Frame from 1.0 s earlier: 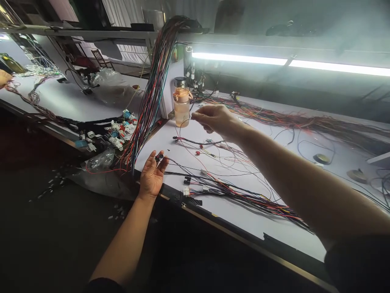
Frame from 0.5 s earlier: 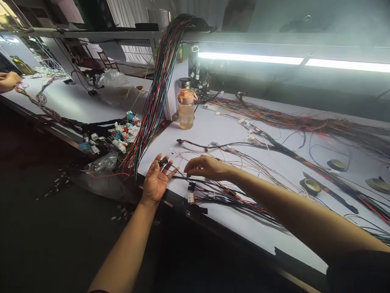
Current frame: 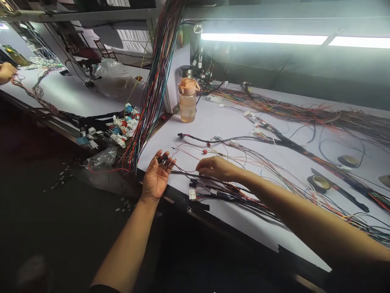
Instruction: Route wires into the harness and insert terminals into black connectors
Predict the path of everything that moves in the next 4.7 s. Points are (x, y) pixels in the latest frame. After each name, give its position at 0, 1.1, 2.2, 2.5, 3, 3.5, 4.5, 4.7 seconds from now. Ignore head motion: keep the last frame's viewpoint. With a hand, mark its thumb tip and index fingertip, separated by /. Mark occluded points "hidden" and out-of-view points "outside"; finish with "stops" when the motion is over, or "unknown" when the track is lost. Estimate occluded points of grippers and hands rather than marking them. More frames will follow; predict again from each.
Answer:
black connector with red insert: (163, 160) (166, 160) (163, 164) (165, 165) (163, 166) (171, 167) (173, 169) (174, 169)
thin red wire: hidden (179, 146) (176, 156) (177, 163) (177, 162) (183, 168) (182, 173) (183, 173)
left hand: (157, 158)/(161, 152) (160, 159)/(165, 153) (156, 164)/(163, 157) (157, 166)/(163, 158) (157, 167)/(163, 160) (164, 169)/(169, 161) (167, 169)/(174, 162) (167, 168)/(173, 162)
right hand: (200, 172)/(197, 173) (187, 145)/(186, 147) (182, 158)/(186, 167) (180, 164)/(181, 168) (182, 162)/(186, 166) (189, 169)/(190, 176) (187, 173)/(188, 179) (188, 172)/(189, 179)

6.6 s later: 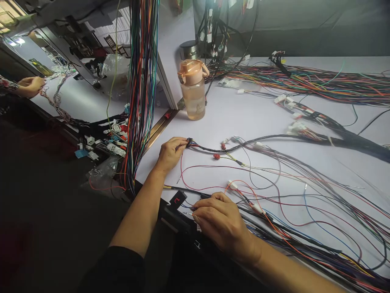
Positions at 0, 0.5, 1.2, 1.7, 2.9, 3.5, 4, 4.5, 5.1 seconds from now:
black connector with red insert: (178, 199) (178, 199) (180, 198) (181, 198) (179, 198) (180, 198) (179, 201) (169, 224) (163, 268)
left hand: (186, 146)/(191, 144) (186, 146)/(191, 144) (187, 145)/(191, 144) (187, 145)/(191, 143) (186, 147)/(190, 140) (186, 144)/(189, 140) (181, 148)/(185, 141) (172, 244)/(178, 201) outside/(170, 238)
right hand: (198, 217)/(194, 219) (198, 217)/(195, 219) (197, 216)/(197, 215) (197, 216)/(196, 214) (197, 217)/(194, 216) (197, 217)/(193, 217) (198, 216)/(196, 219) (197, 232)/(197, 240) outside

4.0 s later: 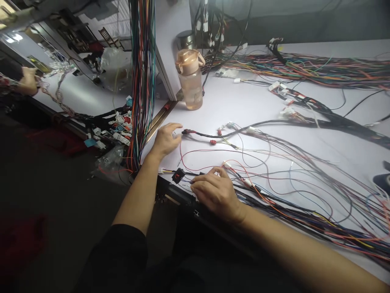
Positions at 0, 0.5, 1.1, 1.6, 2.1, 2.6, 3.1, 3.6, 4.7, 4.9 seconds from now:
black connector with red insert: (179, 175) (171, 188) (167, 215) (171, 220) (175, 221) (178, 226) (183, 238) (187, 231) (187, 224) (182, 217)
left hand: (180, 134)/(184, 127) (173, 201)/(178, 172) (158, 233)/(172, 197) (165, 241)/(175, 200) (170, 247)/(176, 200) (175, 254)/(179, 206) (188, 269)/(190, 217) (191, 258)/(191, 211) (190, 246)/(190, 209) (182, 236)/(184, 201)
right hand: (195, 186)/(193, 189) (193, 193)/(193, 200) (187, 231)/(190, 232) (188, 237)/(191, 238) (192, 244)/(194, 242) (195, 248)/(196, 249) (194, 251)/(199, 264) (200, 242)/(200, 246) (198, 238)/(195, 240) (197, 241)/(193, 233)

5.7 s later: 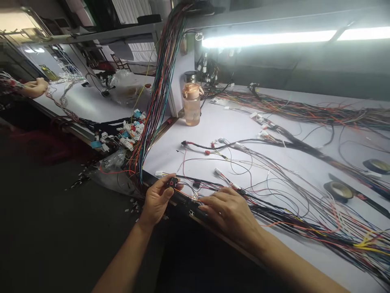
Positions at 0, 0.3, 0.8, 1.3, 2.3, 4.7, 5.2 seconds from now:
black taped harness with connector: (184, 143) (184, 143) (185, 145) (186, 146) (187, 146) (200, 144) (200, 144)
right hand: (204, 205)/(200, 202) (201, 149)/(198, 148) (194, 147)/(193, 149) (193, 148)/(194, 149) (194, 146)/(194, 150) outside outside

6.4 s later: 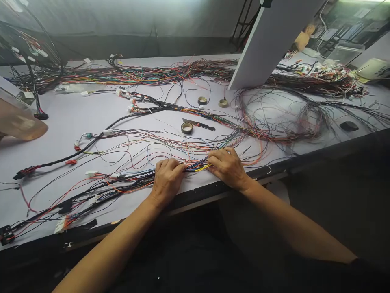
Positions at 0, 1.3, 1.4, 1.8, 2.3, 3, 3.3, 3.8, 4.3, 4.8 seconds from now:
loose multicolored wire bundle: (186, 168) (187, 172) (187, 172) (185, 170) (183, 170) (184, 171) (184, 171) (184, 171) (184, 171) (178, 173)
left hand: (184, 171)/(187, 167) (196, 160)/(194, 160) (195, 159)/(193, 161) (189, 151)/(187, 155) (182, 149)/(181, 151) (195, 152)/(193, 155) (181, 154)/(178, 158) (188, 153)/(187, 159) (171, 150)/(171, 154) (176, 160)/(177, 162)
right hand: (208, 164)/(209, 164) (205, 163)/(205, 164) (206, 163)/(205, 164) (207, 163)/(205, 163) (210, 167)/(205, 161) (203, 152)/(205, 156) (209, 151)/(210, 154) (212, 157)/(212, 159) (211, 156)/(211, 160) (187, 132)/(193, 139)

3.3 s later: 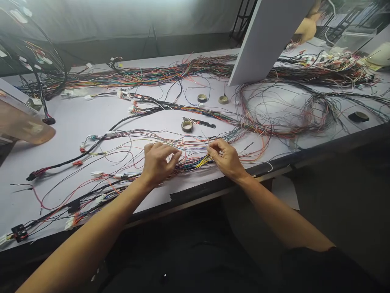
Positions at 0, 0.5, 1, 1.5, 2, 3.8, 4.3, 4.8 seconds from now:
loose multicolored wire bundle: (184, 166) (184, 166) (184, 166) (178, 170) (177, 170) (167, 174) stops
thin dark wire: hidden hidden hidden (188, 132) (193, 126) (71, 88) (158, 82) (104, 66)
left hand: (181, 152)/(178, 156) (188, 151)/(187, 156) (171, 148)/(171, 152) (176, 157)/(177, 160) (180, 169)/(179, 161) (157, 148)/(159, 126) (136, 122)/(146, 128) (185, 156)/(185, 147)
right hand: (209, 148)/(210, 151) (211, 153)/(212, 156) (211, 153)/(212, 156) (187, 130)/(192, 137) (192, 120)/(197, 126) (56, 45)/(75, 63) (197, 41)/(199, 43) (145, 80)/(152, 80)

